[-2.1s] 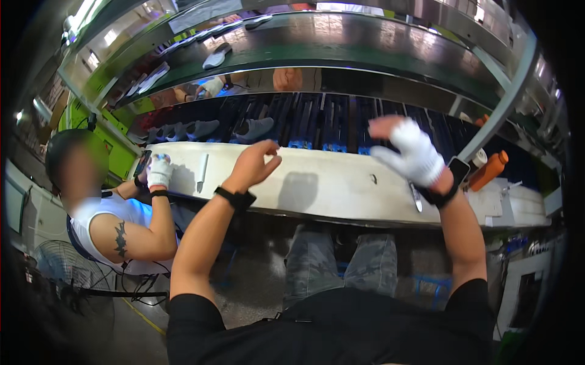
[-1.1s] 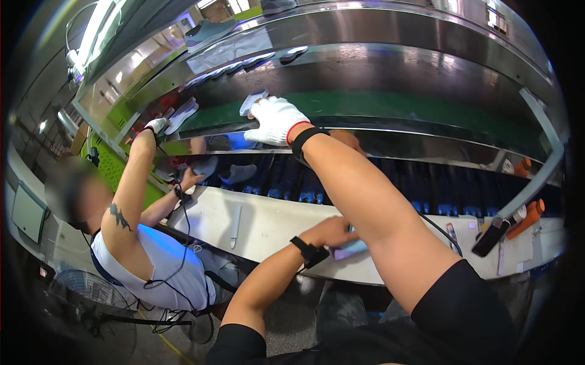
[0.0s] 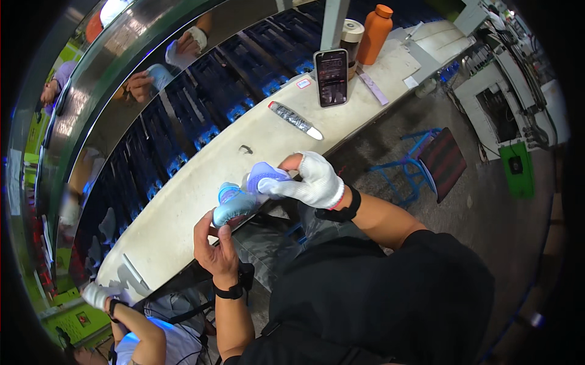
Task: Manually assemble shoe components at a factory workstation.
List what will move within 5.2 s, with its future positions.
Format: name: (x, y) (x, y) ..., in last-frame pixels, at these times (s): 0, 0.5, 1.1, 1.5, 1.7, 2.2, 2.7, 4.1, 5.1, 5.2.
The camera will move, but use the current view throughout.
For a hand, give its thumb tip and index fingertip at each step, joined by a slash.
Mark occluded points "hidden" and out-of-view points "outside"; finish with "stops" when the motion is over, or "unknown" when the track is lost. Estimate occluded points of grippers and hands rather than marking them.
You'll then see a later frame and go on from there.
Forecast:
light blue shoe upper on a last: (235, 204) (229, 208) (225, 215) (226, 217) (225, 218) (223, 225) (227, 227) (239, 220) (230, 248) (241, 252)
white and purple shoe sole: (268, 178) (246, 227) (245, 229) (245, 229) (242, 231) (235, 241) (238, 236) (259, 231) (241, 251) (255, 257)
left hand: (223, 225)/(212, 214) (244, 236)/(237, 232) (258, 231)/(240, 231) (258, 232)/(240, 235) (253, 232)/(237, 238) (255, 243)/(217, 211) (246, 246)/(220, 224) (257, 231)/(243, 216) (240, 262)/(227, 249) (247, 268)/(241, 265)
right hand: (272, 191)/(277, 176) (261, 234)/(263, 220) (264, 232)/(267, 214) (263, 231)/(271, 212) (259, 229)/(269, 210) (253, 242)/(255, 226) (260, 227)/(264, 214) (286, 240)/(264, 207) (270, 206)/(261, 177) (271, 212)/(257, 188)

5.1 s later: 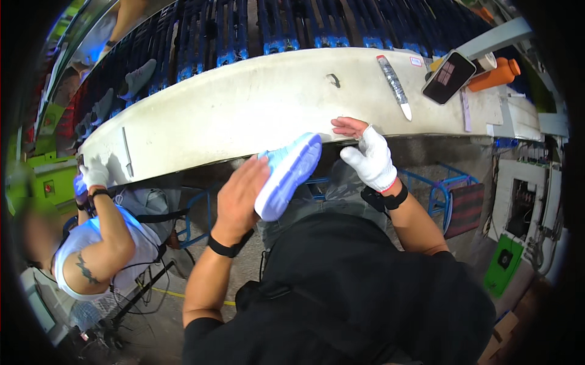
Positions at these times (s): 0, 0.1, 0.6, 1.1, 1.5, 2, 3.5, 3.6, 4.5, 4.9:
light blue shoe upper on a last: (280, 168) (293, 180) (329, 197) (330, 201) (342, 102) (314, 111) (332, 99) (331, 97) (337, 102) (342, 101)
white and purple shoe sole: (292, 178) (308, 193) (348, 229) (349, 230) (344, 123) (315, 134) (334, 121) (333, 120) (337, 123) (346, 122)
left hand: (268, 189)/(268, 168) (275, 199)/(277, 193) (300, 206)/(308, 221) (306, 207)/(315, 225) (259, 266)/(261, 260) (239, 269)/(238, 259) (88, 168)/(89, 168) (90, 160)/(87, 151) (67, 219)/(60, 211) (109, 280)/(96, 273)
right hand: (341, 148)/(339, 116) (346, 155)/(334, 124) (375, 244)/(350, 201) (404, 192)/(366, 196) (354, 99)/(345, 90) (297, 115)/(298, 110) (318, 100)/(314, 91) (320, 100)/(316, 90) (327, 106)/(323, 97) (342, 98)/(335, 88)

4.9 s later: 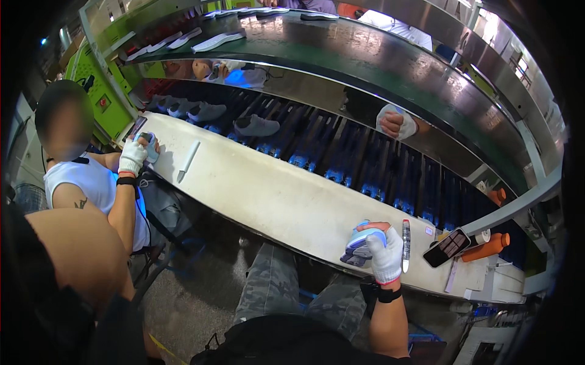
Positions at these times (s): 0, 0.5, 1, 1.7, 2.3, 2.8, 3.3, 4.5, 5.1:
light blue shoe upper on a last: (364, 238) (375, 242) (339, 235) (335, 215) (365, 240) (336, 253) (302, 247) (293, 244) (352, 279)
white and purple shoe sole: (359, 253) (372, 256) (356, 242) (352, 226) (376, 242) (340, 273) (301, 264) (300, 260) (350, 296)
left hand: (100, 220)/(96, 205) (230, 185)/(240, 156) (341, 257)/(354, 220) (332, 237)/(334, 201) (361, 256)/(365, 229) (318, 283)/(344, 229) (297, 273)/(291, 244) (288, 258)/(289, 216) (341, 301)/(381, 255)
right hand: (366, 236)/(364, 228) (388, 240)/(380, 234) (381, 237)/(378, 224) (373, 211)/(363, 201) (389, 228)/(379, 205) (329, 277)/(358, 238) (308, 268)/(325, 242) (308, 267)/(327, 236) (338, 298)/(368, 262)

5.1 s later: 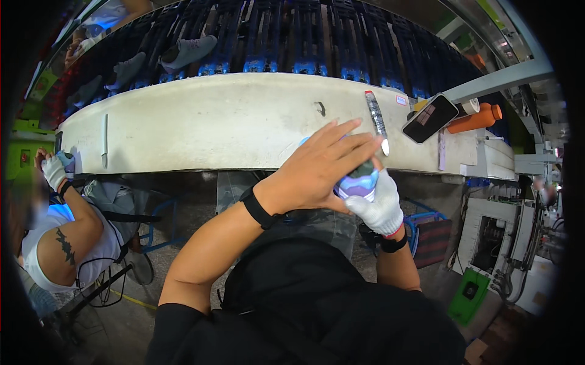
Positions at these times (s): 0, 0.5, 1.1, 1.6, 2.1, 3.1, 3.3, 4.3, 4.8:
light blue shoe upper on a last: (352, 175) (345, 177) (352, 138) hidden hidden hidden hidden hidden hidden
white and purple shoe sole: (356, 195) (349, 201) (346, 154) (528, 49) hidden hidden hidden hidden hidden
light blue shoe upper on a last: (188, 52) (188, 52) (188, 52) (188, 52) (188, 52) (236, 60) (282, 124) (247, 123) (267, 116)
white and purple shoe sole: outside outside outside outside outside outside outside outside (360, 123)
left hand: (349, 205)/(378, 137) (350, 197)/(375, 153) (224, 122)/(214, 100) (223, 127)/(217, 112) (214, 127)/(209, 111) (227, 58)/(221, 48) (273, 119)/(264, 102) (229, 131)/(220, 129) (233, 124)/(227, 102)
right hand: (345, 202)/(360, 149) (331, 222)/(362, 152) (374, 160)/(377, 133) unknown

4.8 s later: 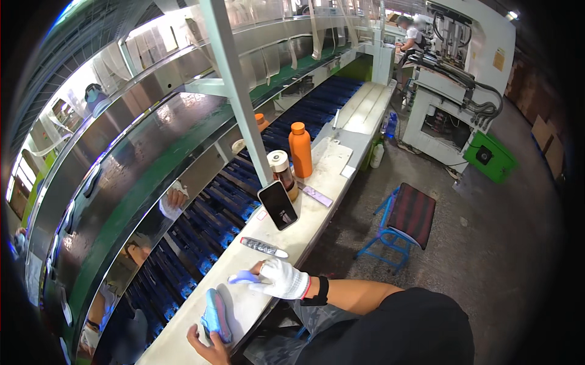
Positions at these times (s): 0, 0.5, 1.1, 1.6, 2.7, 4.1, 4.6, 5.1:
light blue shoe upper on a last: (216, 316) (226, 311) (234, 307) (241, 309) (230, 317) (234, 339) (238, 334) (253, 307)
white and purple shoe sole: (245, 277) (249, 280) (247, 315) (248, 319) (235, 326) (242, 342) (246, 338) (258, 318)
left hand: (211, 332)/(195, 324) (228, 312)/(211, 300) (248, 321)/(247, 322) (265, 320)/(252, 327) (256, 333)/(228, 316) (254, 355)/(220, 342) (262, 352)/(224, 333) (281, 312)/(258, 316)
right hand: (252, 285)/(252, 274) (254, 290)/(255, 278) (267, 313)/(265, 304) (270, 317)/(268, 303) (259, 329)/(256, 317) (262, 338)/(256, 326) (268, 330)/(256, 315) (273, 325)/(254, 298)

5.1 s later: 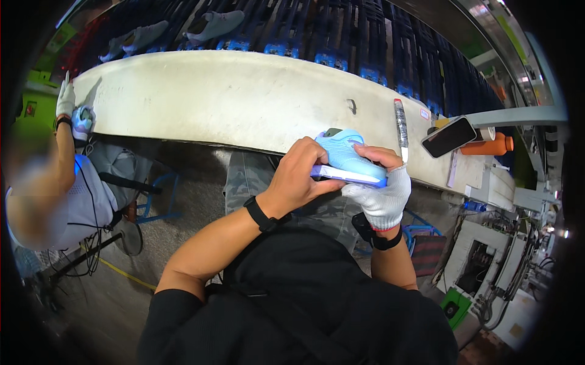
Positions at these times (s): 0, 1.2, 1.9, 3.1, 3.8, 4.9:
light blue shoe upper on a last: (348, 155) (329, 163) (307, 161) (305, 100) (368, 124) (280, 158)
white and purple shoe sole: (348, 176) (332, 199) (321, 185) (345, 98) (385, 122) (290, 176)
left hand: (339, 184)/(325, 162) (326, 214)/(313, 179) (281, 160)/(292, 133) (310, 125)/(298, 88) (348, 143)/(352, 105) (285, 195)/(290, 158)
right hand: (333, 192)/(362, 152) (322, 221)/(331, 190) (395, 124)/(347, 125) (379, 78)/(356, 69) (400, 99)/(368, 79) (303, 173)/(313, 143)

